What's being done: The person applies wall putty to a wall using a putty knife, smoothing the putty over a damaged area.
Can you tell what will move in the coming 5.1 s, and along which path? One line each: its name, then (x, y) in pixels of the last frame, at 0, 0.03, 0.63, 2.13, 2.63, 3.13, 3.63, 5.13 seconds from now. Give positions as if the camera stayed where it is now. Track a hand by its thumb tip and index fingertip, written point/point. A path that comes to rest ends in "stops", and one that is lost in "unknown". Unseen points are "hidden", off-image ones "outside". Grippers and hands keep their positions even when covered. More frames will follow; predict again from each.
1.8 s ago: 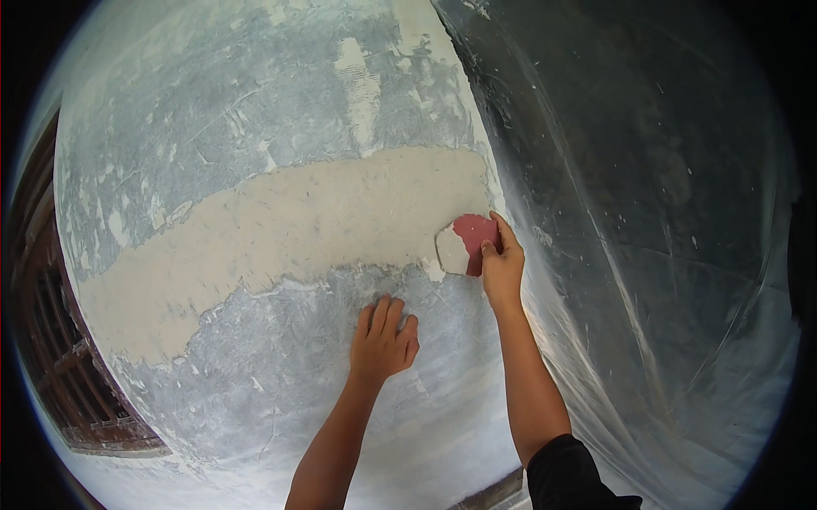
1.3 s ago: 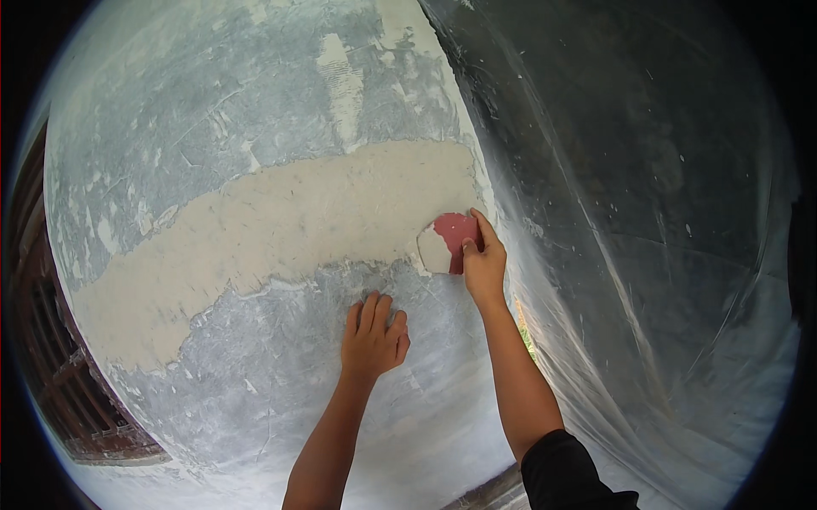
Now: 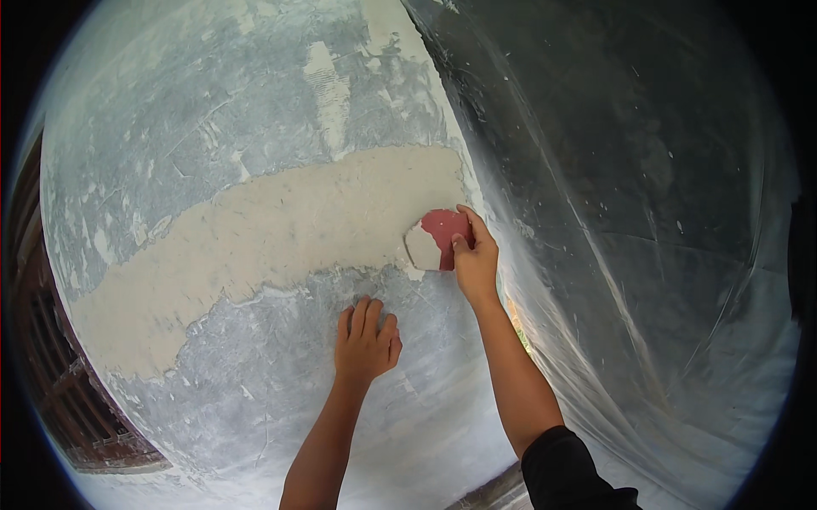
red plastic putty scraper: (438, 240) (438, 239) (454, 236) (447, 263) (437, 257) (456, 269) (449, 260) (473, 227)
right hand: (467, 236)/(470, 211) (458, 237)/(458, 212) (470, 234)/(475, 207) (462, 262)/(468, 239) (458, 258)/(461, 232) (467, 269)/(474, 248) (467, 262)/(471, 238) (490, 225)/(496, 201)

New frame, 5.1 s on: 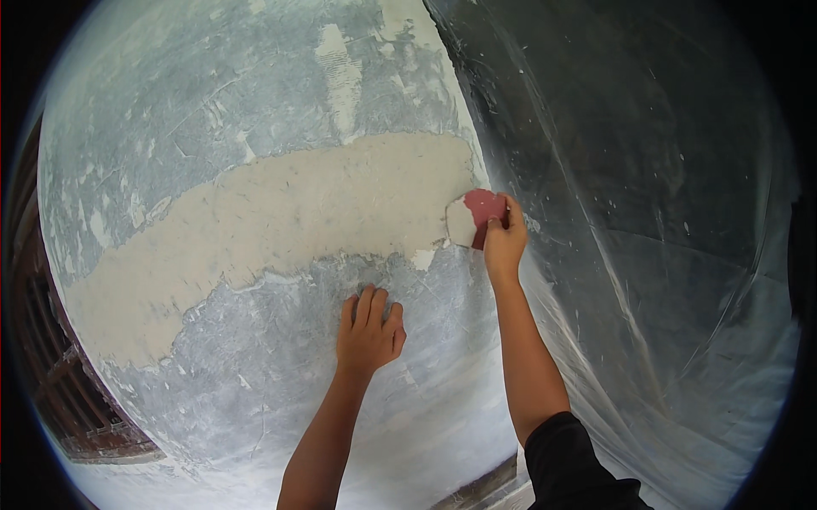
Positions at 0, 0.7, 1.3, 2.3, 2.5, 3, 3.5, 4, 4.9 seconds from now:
red plastic putty scraper: (476, 218) (476, 236) (468, 248) (464, 245) (458, 246) (484, 243) (461, 307) (501, 381) outside
right hand: (493, 218)/(500, 193) (490, 234)/(498, 209) (481, 248)/(487, 223) (483, 245)/(487, 218) (476, 246)/(480, 219) (496, 245)/(504, 224) (477, 307)/(479, 292) (515, 381)/(516, 371) outside

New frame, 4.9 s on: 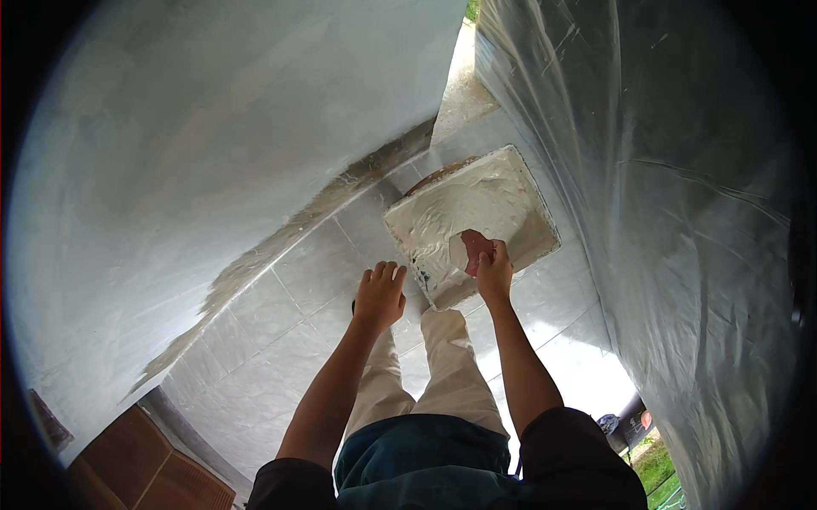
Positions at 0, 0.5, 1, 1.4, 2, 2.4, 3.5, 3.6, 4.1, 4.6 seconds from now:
red plastic putty scraper: (471, 251) (465, 261) (463, 257) (463, 261) (451, 270) (456, 239) hidden hidden hidden hidden
right hand: (481, 254)/(487, 244) (474, 264)/(480, 252) (472, 259)/(476, 246) (472, 264)/(478, 252) (462, 269)/(462, 259) (472, 241)/(473, 225) unknown

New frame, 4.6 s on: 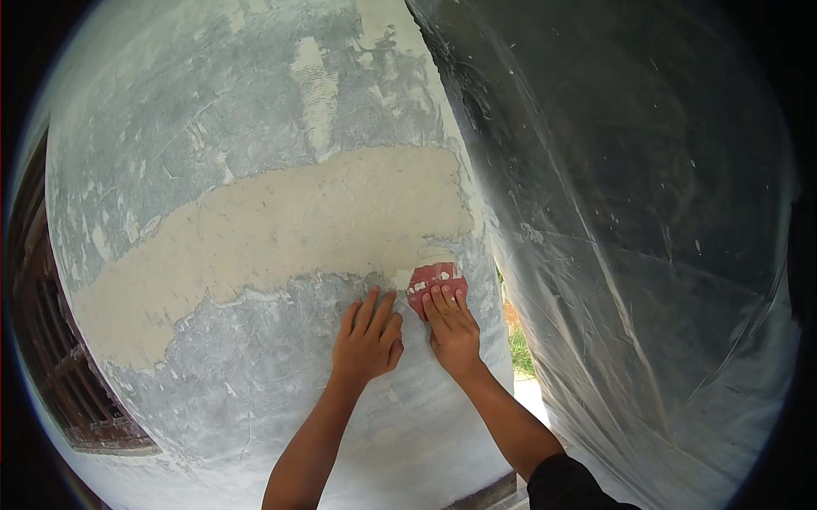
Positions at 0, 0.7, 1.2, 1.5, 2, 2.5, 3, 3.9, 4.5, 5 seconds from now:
red plastic putty scraper: (435, 289) (444, 234) (460, 215) (469, 218) (456, 225) (451, 242) (490, 240) (471, 240) (490, 242) (476, 244)
right hand: (438, 319)/(426, 296) (460, 227)/(456, 203) (474, 211)/(479, 187) (481, 214)/(486, 192) (474, 219)/(478, 196) (467, 238)/(474, 217) (503, 239)/(513, 222) (487, 236)/(497, 221) (505, 239)/(514, 227) (494, 242)/(504, 227)

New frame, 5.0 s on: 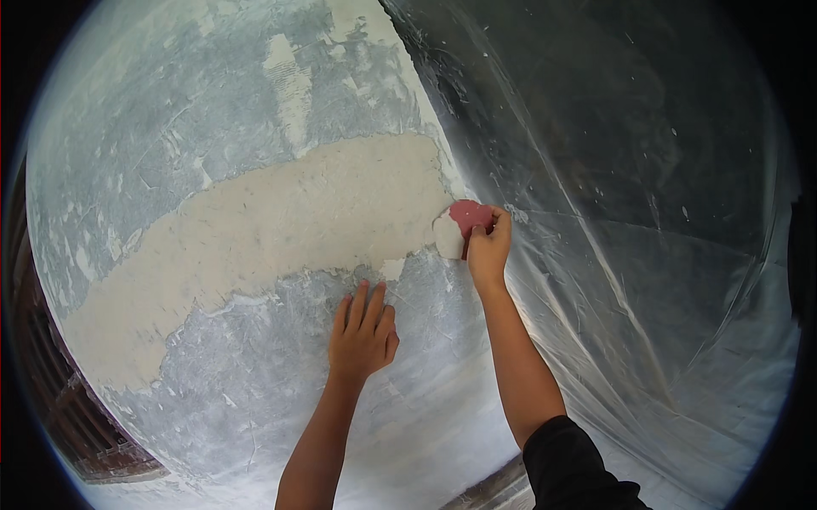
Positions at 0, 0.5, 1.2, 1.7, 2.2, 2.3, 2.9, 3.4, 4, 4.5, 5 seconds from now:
red plastic putty scraper: (463, 228) (492, 227) (470, 228) (501, 262) (500, 350) (505, 365) (533, 454) (547, 505) outside outside outside
left hand: (387, 325)/(385, 311) (390, 323)/(388, 309) (389, 323)/(385, 311) (390, 320)/(390, 303) (430, 379)/(432, 367) (447, 402)/(450, 391) (489, 506)/(492, 497) outside outside unknown
right hand: (481, 226)/(490, 210) (502, 226)/(509, 213) (492, 223)/(499, 208) (516, 262)/(526, 252) (515, 347)/(523, 333) (519, 361)/(525, 348) (544, 448)/(545, 440) (554, 501)/(558, 494) outside outside outside

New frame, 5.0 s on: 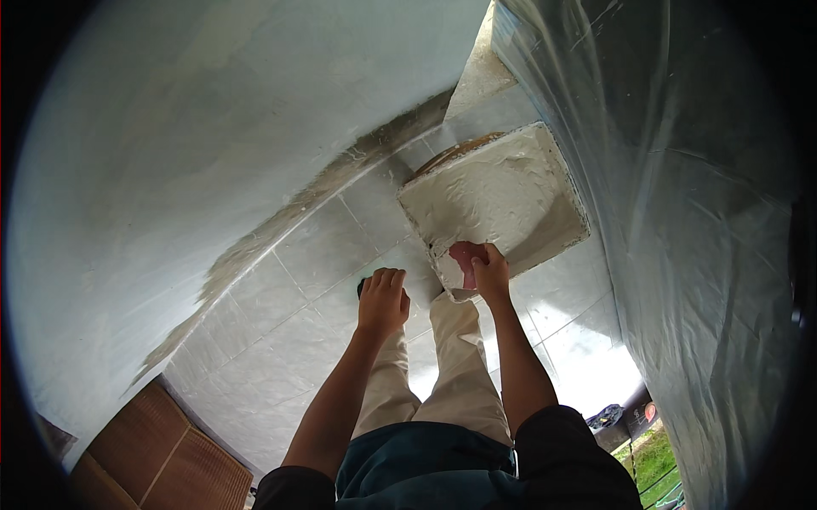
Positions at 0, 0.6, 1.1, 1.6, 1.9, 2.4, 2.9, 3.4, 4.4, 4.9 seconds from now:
red plastic putty scraper: (461, 264) (494, 157) hidden hidden hidden hidden hidden hidden hidden hidden
left hand: (401, 293)/(403, 274) (359, 169)/(364, 133) unknown
right hand: (475, 259)/(477, 247) (515, 155)/(512, 132) unknown

